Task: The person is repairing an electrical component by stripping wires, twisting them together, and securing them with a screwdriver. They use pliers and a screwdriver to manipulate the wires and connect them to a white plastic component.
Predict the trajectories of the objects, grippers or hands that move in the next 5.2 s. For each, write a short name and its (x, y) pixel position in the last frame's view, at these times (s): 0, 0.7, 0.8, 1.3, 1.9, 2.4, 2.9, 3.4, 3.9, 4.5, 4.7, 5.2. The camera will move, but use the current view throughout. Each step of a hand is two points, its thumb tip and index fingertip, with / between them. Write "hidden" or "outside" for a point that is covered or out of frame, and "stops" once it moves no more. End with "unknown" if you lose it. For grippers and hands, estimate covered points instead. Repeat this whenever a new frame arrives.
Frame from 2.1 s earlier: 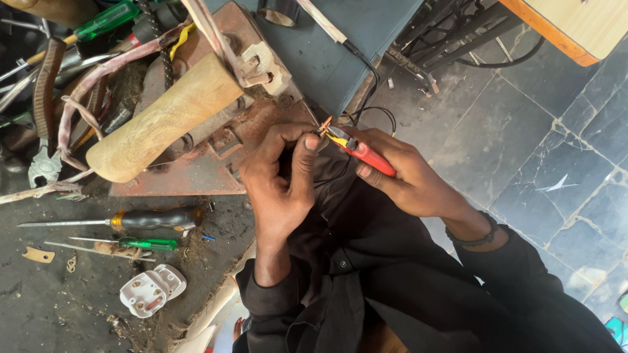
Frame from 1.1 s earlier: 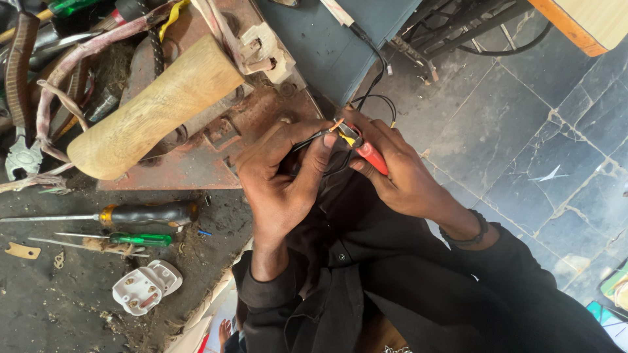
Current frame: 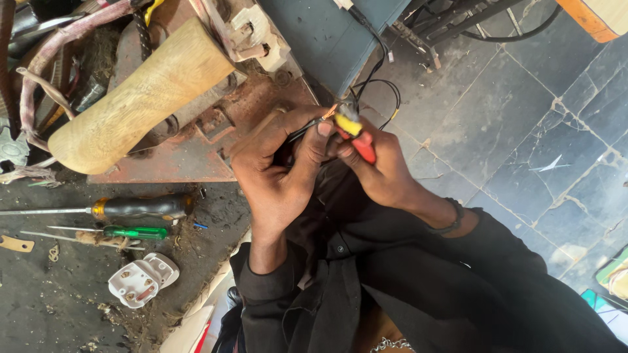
red-handled cutting pliers: (357, 136) (373, 127) (366, 129) (365, 130) (365, 133) (359, 136) (342, 57) (327, 43) stops
black wires with copper ends: (316, 123) (331, 120) (330, 120) (335, 123) (338, 123) (338, 124) (313, 113) (319, 122) (316, 121) (320, 124) (325, 129) (324, 126)
left hand: (327, 123)/(323, 108) (322, 123)/(330, 121) (321, 122)/(329, 122) (325, 124)/(330, 121) (330, 126)/(328, 120) (329, 126)/(330, 124) (307, 118)/(301, 102) (306, 127)/(306, 121) (300, 118)/(299, 110) (310, 125)/(307, 115) (311, 127)/(309, 117) (319, 128)/(314, 117)
right hand: (338, 146)/(335, 136) (363, 134)/(359, 85) (359, 135)/(353, 86) (352, 136)/(346, 91) (345, 138)/(351, 125) (326, 132)/(341, 126) (347, 85)/(356, 29) (332, 106)/(338, 89) (327, 121)/(338, 111) (333, 116)/(339, 111) (339, 138)/(343, 132) (342, 116)/(344, 114)

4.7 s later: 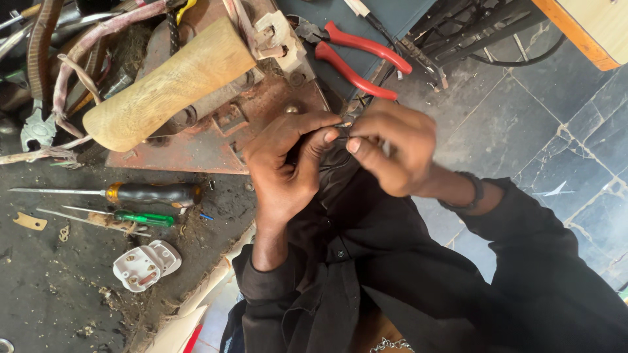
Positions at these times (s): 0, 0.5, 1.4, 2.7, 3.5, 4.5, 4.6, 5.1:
red-handled cutting pliers: (348, 53) (348, 53) (348, 53) (403, 121) (427, 133) (458, 129) (456, 129) (431, 132)
black wires with copper ends: (343, 130) (344, 127) (348, 133) (351, 145) (394, 128) (412, 116) (419, 124) (397, 144)
left hand: (331, 128)/(329, 117) (338, 129)/(335, 118) (339, 132)/(337, 124) (333, 125)/(330, 114) (426, 128)/(416, 114) (402, 130)/(410, 108) (407, 135)/(412, 117) (382, 144)/(388, 129)
right hand: (356, 140)/(359, 136) (361, 119)/(364, 117) (356, 130)/(361, 121) (400, 143)/(384, 121) (427, 138)/(454, 94) (437, 133)/(460, 88) (435, 134)/(459, 90) (415, 140)/(432, 92)

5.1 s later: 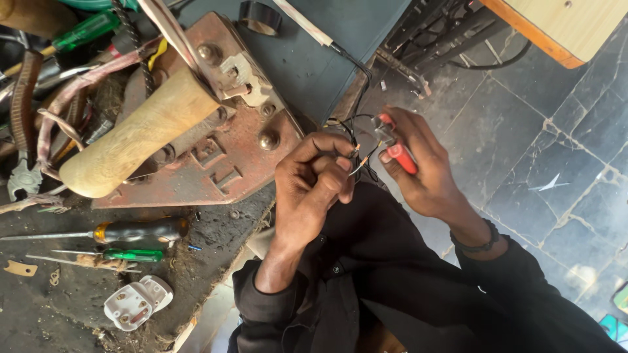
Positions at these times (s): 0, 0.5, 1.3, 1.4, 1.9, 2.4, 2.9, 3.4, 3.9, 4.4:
red-handled cutting pliers: (394, 145) (359, 160) (345, 181) (341, 184) (343, 191) (336, 190) (341, 193) (348, 192) (336, 187) (339, 192)
black wires with copper ends: (357, 162) (334, 170) (303, 200) (299, 202) (301, 215) (299, 218) (305, 221) (329, 223) stops
left hand: (343, 164)/(348, 149) (326, 171)/(326, 160) (311, 200)/(305, 190) (310, 196)/(297, 188) (313, 208)/(303, 199) (309, 218)/(304, 206) (313, 211)/(302, 207) (319, 222)/(324, 215) (321, 226)/(323, 220) (323, 232)/(323, 227)
right hand: (381, 154)/(388, 109) (363, 162)/(355, 126) (345, 167)/(334, 149) (345, 179)/(330, 148) (342, 176)/(334, 152) (338, 174)/(326, 148) (341, 189)/(331, 152) (336, 192)/(346, 143) (343, 199)/(344, 133) (331, 184)/(335, 152)

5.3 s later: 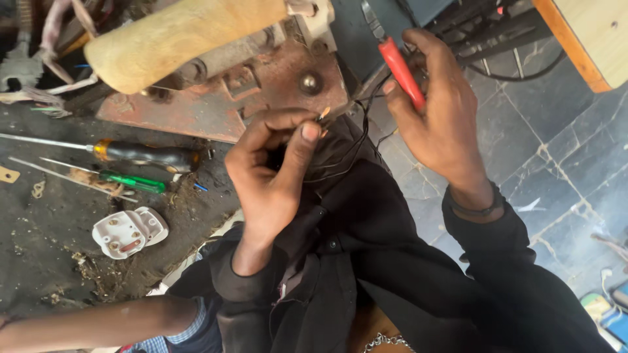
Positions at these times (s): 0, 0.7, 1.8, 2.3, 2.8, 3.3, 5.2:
red-handled cutting pliers: (395, 61) (374, 33) stops
black wires with copper ends: (324, 126) (333, 120) (340, 140) (348, 143) (357, 145) (353, 148) hidden
left hand: (309, 130)/(307, 123) (326, 124)/(328, 115) (332, 143)/(335, 133) (339, 143)/(339, 131) (346, 147)/(346, 132) (345, 149)/(349, 140) unknown
right hand: (391, 88)/(416, 44) (352, 118)/(350, 116) (347, 126)/(348, 122) (356, 141)/(364, 129) (371, 144)/(372, 141) (369, 135)/(367, 133) (463, 8)/outside

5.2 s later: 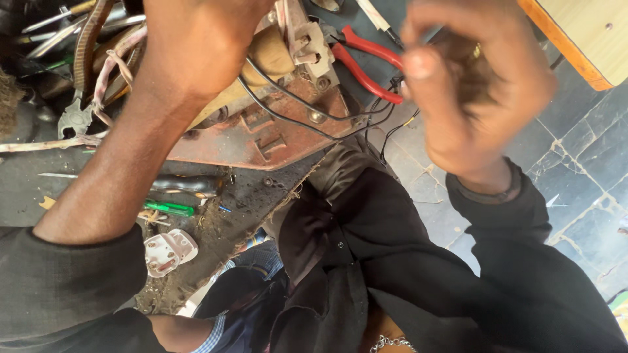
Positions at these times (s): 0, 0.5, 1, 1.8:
black wires with copper ends: hidden (288, 108) (289, 114) (299, 127)
right hand: (411, 44)/(419, 27) (364, 4)/outside outside (324, 26)/(313, 21)

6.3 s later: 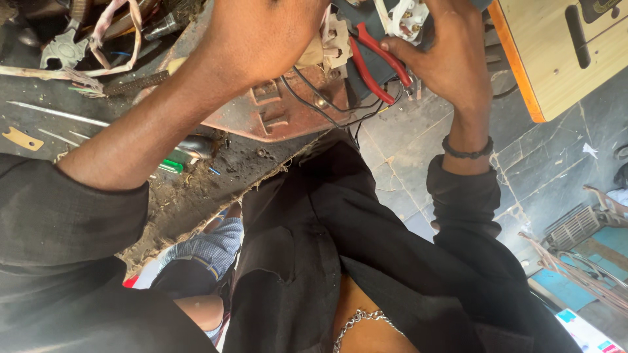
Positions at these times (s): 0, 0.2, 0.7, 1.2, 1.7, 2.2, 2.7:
black wires with copper ends: (314, 100) (312, 100) (313, 102) (314, 105) (326, 110) (361, 89) (313, 105)
white plug base with brass terminals: (412, 17) (419, 14) (442, 4) (441, 5) (470, 17) (395, 112) (329, 144)
right hand: (389, 44)/outside (399, 42)/(420, 3) (420, 16)/outside (426, 20)/outside (436, 46)/(484, 1) (360, 134)/(414, 82) (316, 171)/(337, 117)

